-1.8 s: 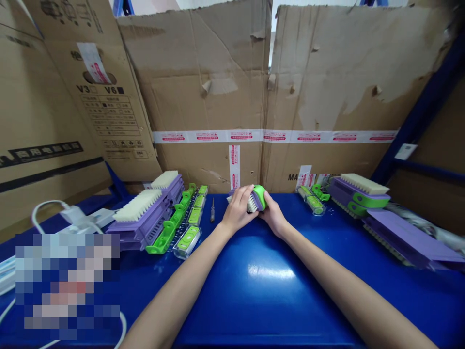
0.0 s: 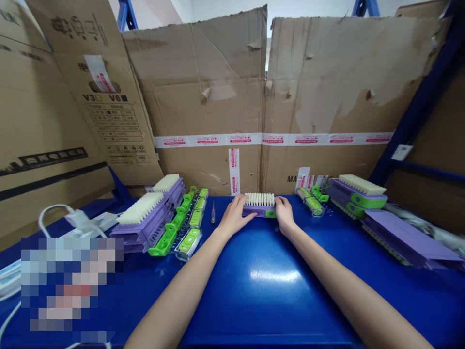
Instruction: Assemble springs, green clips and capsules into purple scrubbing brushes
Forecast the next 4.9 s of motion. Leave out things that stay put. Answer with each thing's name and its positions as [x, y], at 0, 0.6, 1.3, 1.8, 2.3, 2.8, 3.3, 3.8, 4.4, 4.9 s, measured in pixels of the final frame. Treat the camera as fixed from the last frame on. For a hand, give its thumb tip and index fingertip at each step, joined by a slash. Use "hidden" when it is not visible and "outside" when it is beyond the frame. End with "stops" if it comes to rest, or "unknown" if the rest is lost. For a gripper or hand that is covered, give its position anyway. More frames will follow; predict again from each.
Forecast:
purple scrubbing brush with green end: [259, 206] [259, 207] [254, 211] [259, 207] [257, 208] [257, 208] [250, 206] [242, 200] [246, 194] [246, 194]
small flat green clip: [314, 204] [314, 204] [314, 204] [314, 204] hidden hidden hidden [302, 197] [259, 220] [258, 217]
left hand: [255, 214]/[250, 197] [256, 214]/[244, 192] [266, 232]/[263, 208] [263, 229]/[260, 201] [261, 229]/[257, 202] [265, 232]/[257, 206] [262, 225]/[253, 202] [255, 217]/[249, 207] [257, 221]/[257, 210] [256, 220]/[253, 216]
right hand: [277, 197]/[274, 197] [279, 195]/[275, 195] [270, 196]/[267, 194] [272, 195]/[267, 194] [290, 196]/[292, 189] [306, 202]/[309, 199] [308, 203]/[306, 196] [299, 195]/[295, 189] [267, 207]/[263, 195] [323, 205]/[326, 201]

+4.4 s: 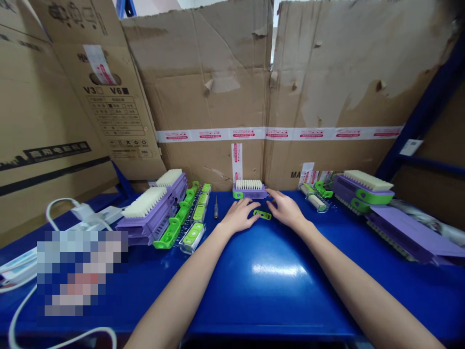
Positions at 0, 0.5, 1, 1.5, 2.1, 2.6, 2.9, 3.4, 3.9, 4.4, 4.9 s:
metal coil spring: hidden hidden hidden hidden [324, 191] [290, 197] [268, 201] [273, 192] [279, 196] [279, 198] [275, 202]
left hand: [260, 216]/[260, 204] [259, 214]/[256, 210] [258, 214]/[256, 210] [258, 214]/[256, 210] [258, 214]/[256, 210] [254, 210]/[252, 192] [259, 211]/[261, 197] [264, 213]/[260, 208] [260, 209]/[260, 201] [256, 206]/[258, 200] [254, 205]/[257, 204]
right hand: [270, 202]/[266, 190] [327, 201]/[330, 197] unknown

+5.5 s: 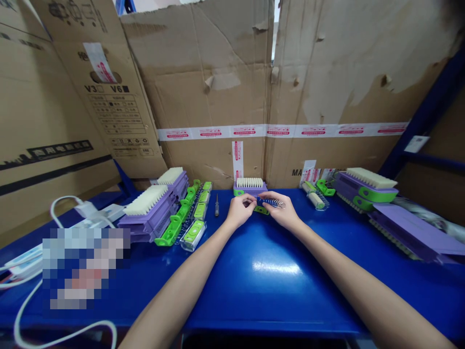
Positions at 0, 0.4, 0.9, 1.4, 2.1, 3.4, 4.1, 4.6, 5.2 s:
metal coil spring: [271, 203] [272, 201] [280, 195] [282, 197] [280, 199] [284, 194] [284, 197] stops
left hand: [256, 203]/[257, 203] [257, 202]/[255, 202] [260, 202]/[258, 203] [261, 202]/[259, 206] [260, 207]/[260, 207] [266, 205]/[265, 207] [261, 204]/[260, 204] stops

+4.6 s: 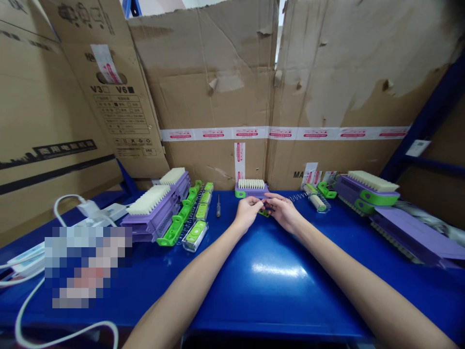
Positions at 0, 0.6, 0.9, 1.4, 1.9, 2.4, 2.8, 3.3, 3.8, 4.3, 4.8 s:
small flat green clip: [264, 212] [264, 212] [264, 212] [264, 212] [262, 211] [262, 209] [261, 210] [262, 203] [267, 205] [269, 225] [269, 225]
left hand: [263, 203]/[262, 205] [263, 202]/[261, 203] [265, 202]/[263, 204] [264, 204]/[264, 206] [260, 213]/[260, 203] [261, 214]/[261, 207] [258, 210]/[261, 205] [263, 205]/[260, 198] stops

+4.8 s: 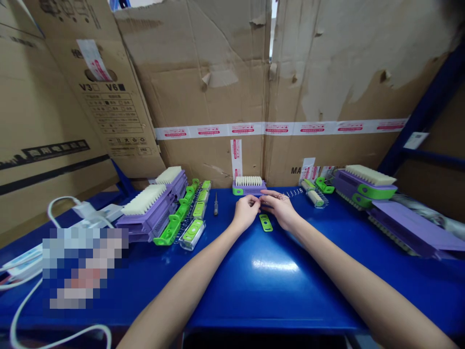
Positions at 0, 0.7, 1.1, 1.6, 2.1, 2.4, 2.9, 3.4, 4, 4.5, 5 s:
small flat green clip: [266, 222] [266, 222] [266, 222] [266, 222] [256, 212] [256, 207] [258, 204] [257, 206] [257, 205] [257, 204] [257, 208]
metal coil spring: [283, 197] [274, 204] [274, 207] [283, 202] [280, 203] [275, 209] [275, 208] [275, 209] [273, 206] stops
left hand: [260, 201]/[260, 204] [256, 206]/[258, 206] [258, 207]/[260, 207] [267, 221]/[261, 213] [259, 207]/[255, 203] [258, 199]/[255, 196] [259, 208]/[259, 196] [257, 209]/[258, 198] [258, 206]/[258, 196] [256, 207]/[260, 194] [255, 205]/[260, 199]
right hand: [261, 198]/[261, 192] [262, 207]/[258, 202] [263, 211]/[265, 207] [266, 204]/[269, 200] [263, 206]/[266, 202] [261, 212]/[261, 208] [261, 211]/[261, 208] [261, 212]/[258, 207] [260, 209]/[259, 205] [258, 208]/[257, 204] [258, 205]/[258, 202]

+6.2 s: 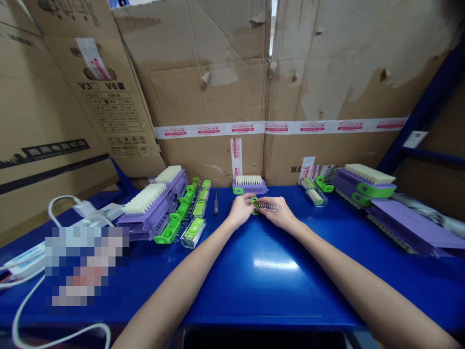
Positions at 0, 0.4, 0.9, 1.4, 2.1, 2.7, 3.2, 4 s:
left hand: [255, 208]/[258, 195] [254, 205]/[260, 196] [256, 211]/[263, 198] [260, 212]/[268, 204] [259, 214]/[268, 202] [258, 216]/[268, 204] [256, 214]/[263, 199] [258, 210]/[260, 197]

